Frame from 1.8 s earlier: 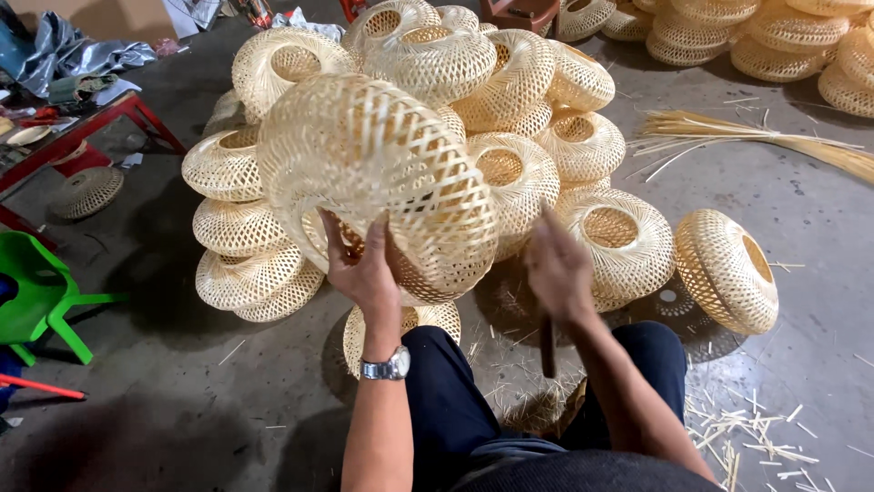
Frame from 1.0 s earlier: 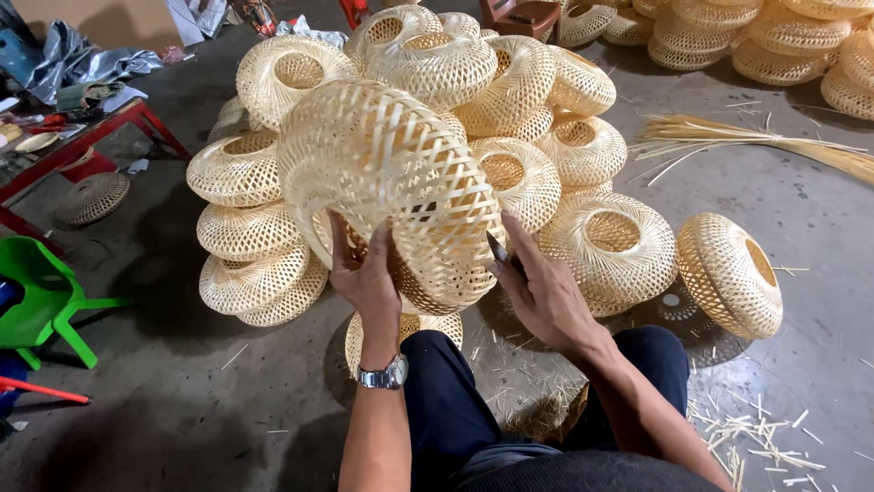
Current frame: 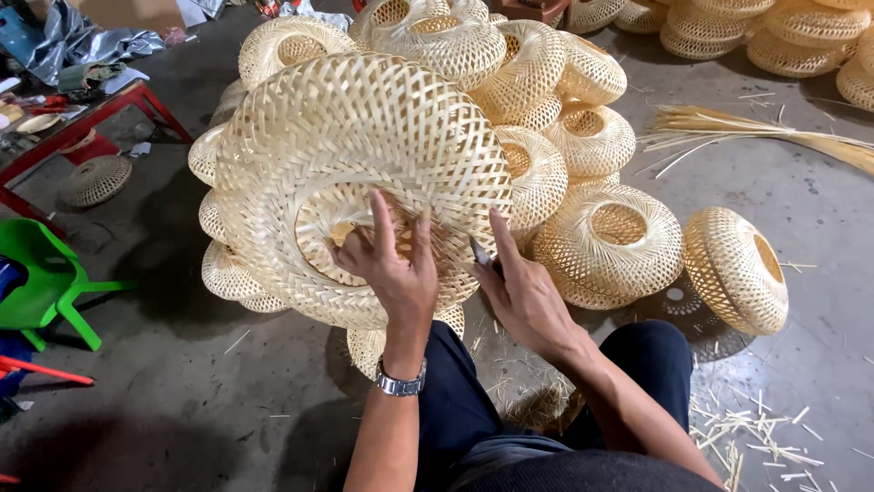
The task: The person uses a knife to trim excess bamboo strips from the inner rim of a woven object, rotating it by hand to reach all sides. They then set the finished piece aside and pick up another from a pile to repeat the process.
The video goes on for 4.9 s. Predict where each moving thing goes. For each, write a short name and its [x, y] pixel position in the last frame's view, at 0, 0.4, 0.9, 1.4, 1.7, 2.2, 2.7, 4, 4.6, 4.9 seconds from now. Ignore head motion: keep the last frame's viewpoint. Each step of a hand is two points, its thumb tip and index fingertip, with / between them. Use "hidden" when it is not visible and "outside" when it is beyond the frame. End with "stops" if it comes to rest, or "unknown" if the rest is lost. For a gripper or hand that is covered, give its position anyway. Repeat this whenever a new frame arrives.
round woven bamboo lampshade: [363, 189] [365, 186] [369, 196] [371, 204] [385, 206] [401, 204] [432, 202] [411, 207] [418, 213] [422, 219]
long dark-handled knife: [508, 284] [502, 278] [498, 279] [565, 223] [551, 276] [553, 297] [554, 317] [558, 300] [556, 295] [560, 315]
left hand: [427, 220]/[373, 192] [437, 221]/[384, 193] [440, 220]/[391, 192] [436, 235]/[410, 197] [433, 235]/[406, 193] [442, 242]/[404, 191] [433, 258]/[385, 188] [432, 254]/[361, 207] [423, 251]/[364, 212] [421, 250]/[367, 213]
right hand: [476, 272]/[502, 204] [473, 265]/[501, 201] [472, 259]/[476, 212] [551, 196]/[558, 160] [527, 241]/[538, 195] [505, 277]/[516, 234] [511, 275]/[530, 224] [526, 272]/[545, 223] [527, 263]/[543, 218] [521, 263]/[528, 219]

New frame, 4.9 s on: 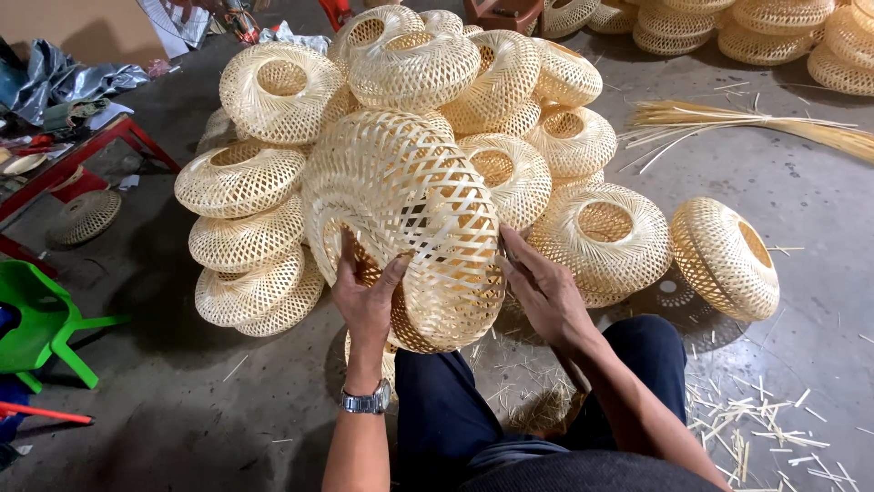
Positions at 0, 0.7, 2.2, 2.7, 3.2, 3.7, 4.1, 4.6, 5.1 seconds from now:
round woven bamboo lampshade: [403, 230] [395, 223] [342, 218] [354, 225] [351, 222] [406, 229] [411, 240] stops
long dark-handled knife: [544, 314] hidden [495, 302] [488, 282] [498, 280] [587, 243] [590, 248] [581, 255] [605, 268]
left hand: [404, 261]/[350, 228] [418, 257]/[346, 225] [444, 262]/[363, 233] [446, 268]/[373, 238] [445, 266]/[365, 226] [433, 296]/[413, 207] [435, 304]/[420, 214] [432, 316]/[432, 224] [437, 317]/[434, 231]
right hand: [502, 266]/[506, 223] [501, 260]/[494, 224] [473, 292]/[472, 237] [463, 270]/[472, 213] [468, 264]/[477, 208] [497, 284]/[463, 244] [505, 287]/[461, 255] [498, 278]/[446, 284] [545, 177]/[535, 169]

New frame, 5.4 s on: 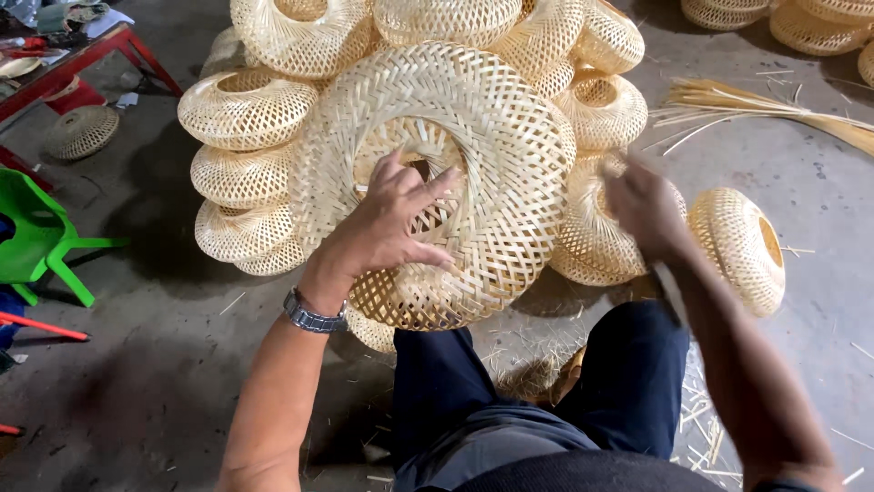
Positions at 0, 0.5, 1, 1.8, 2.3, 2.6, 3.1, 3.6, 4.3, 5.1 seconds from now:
round woven bamboo lampshade: [427, 186] [435, 218] [435, 182] [428, 185] [428, 164] [421, 165] [412, 169] [430, 173] [420, 191] [417, 184]
long dark-handled knife: [653, 257] [560, 298] [558, 325] [567, 313] [557, 278] [546, 284] [549, 304] [568, 274] [570, 274] [565, 300]
left hand: [444, 274]/[457, 173] [455, 204]/[416, 161] [444, 183]/[391, 156] [442, 194]/[381, 160] [464, 219]/[390, 157] [444, 191]/[380, 150] [476, 226]/[388, 166] [481, 277]/[435, 190] [471, 258]/[389, 209] [479, 240]/[393, 184]
right hand: [604, 174]/[597, 159] [559, 231]/[538, 229] [555, 253]/[549, 227] [512, 249]/[524, 236] [541, 212]/[534, 224] [526, 234]/[523, 217] [532, 248]/[525, 233] [533, 230]/[552, 184] [549, 217]/[558, 199] [545, 241]/[531, 239]

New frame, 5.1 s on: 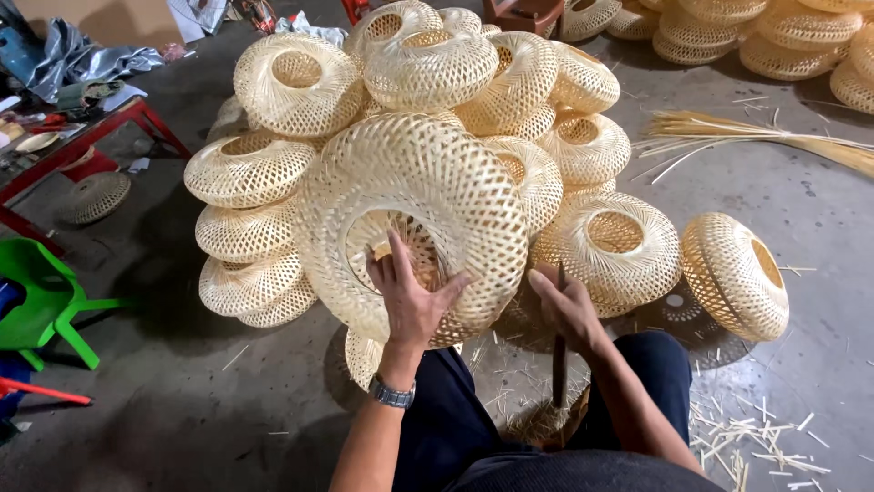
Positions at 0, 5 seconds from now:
round woven bamboo lampshade: [410, 230] [549, 221]
long dark-handled knife: [560, 333] [672, 334]
left hand: [471, 279]/[387, 231] [564, 258]/[506, 223]
right hand: [535, 277]/[523, 276] [623, 311]/[658, 256]

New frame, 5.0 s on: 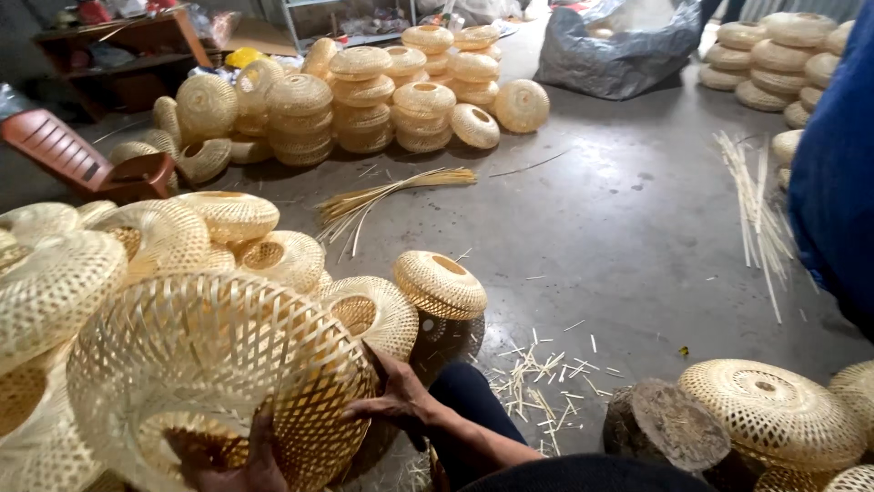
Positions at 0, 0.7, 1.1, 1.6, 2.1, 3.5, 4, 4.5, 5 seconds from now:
round woven bamboo lampshade: [223, 390] [147, 407] [154, 424] outside outside outside outside outside outside
long dark-handled knife: [395, 396] [372, 406] [343, 403] [312, 448] [317, 435] [307, 410] [324, 452] [341, 479] [351, 480]
left hand: [263, 411]/[170, 430] outside outside outside outside outside outside outside outside
right hand: [347, 413]/[347, 341] [362, 344]/[338, 373] [315, 382]/[311, 367] [275, 445]/[289, 439] [298, 405]/[303, 413] [290, 405]/[289, 401] [298, 459]/[312, 463] [295, 489]/[296, 469] outside/[300, 458]

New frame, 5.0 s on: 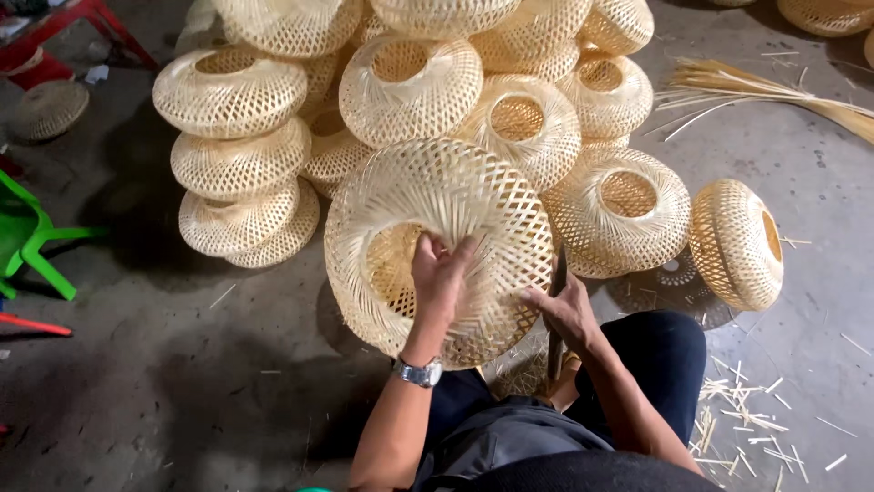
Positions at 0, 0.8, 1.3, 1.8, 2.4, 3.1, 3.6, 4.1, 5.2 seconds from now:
round woven bamboo lampshade: [438, 253] [424, 240] [404, 219] [425, 200] [427, 196] [430, 206] [436, 209] [428, 205] [413, 195]
long dark-handled knife: [557, 313] [541, 329] [567, 282] [570, 280] [562, 281] [558, 289] [584, 259] [573, 253] [556, 256]
left hand: [465, 237]/[450, 241] [460, 219]/[452, 247] [475, 219]/[461, 192] [465, 190]/[458, 190] [484, 216]/[474, 218] [497, 218]/[459, 178] [471, 229]/[440, 195] [475, 241]/[438, 191] [478, 241]/[439, 182]
right hand: [524, 293]/[530, 264] [521, 304]/[524, 285] [522, 273]/[569, 202] [539, 251]/[567, 215] [522, 249]/[544, 214] [519, 266]/[544, 219] [557, 222]/[554, 201] [540, 226]/[550, 190] [524, 221]/[528, 212]

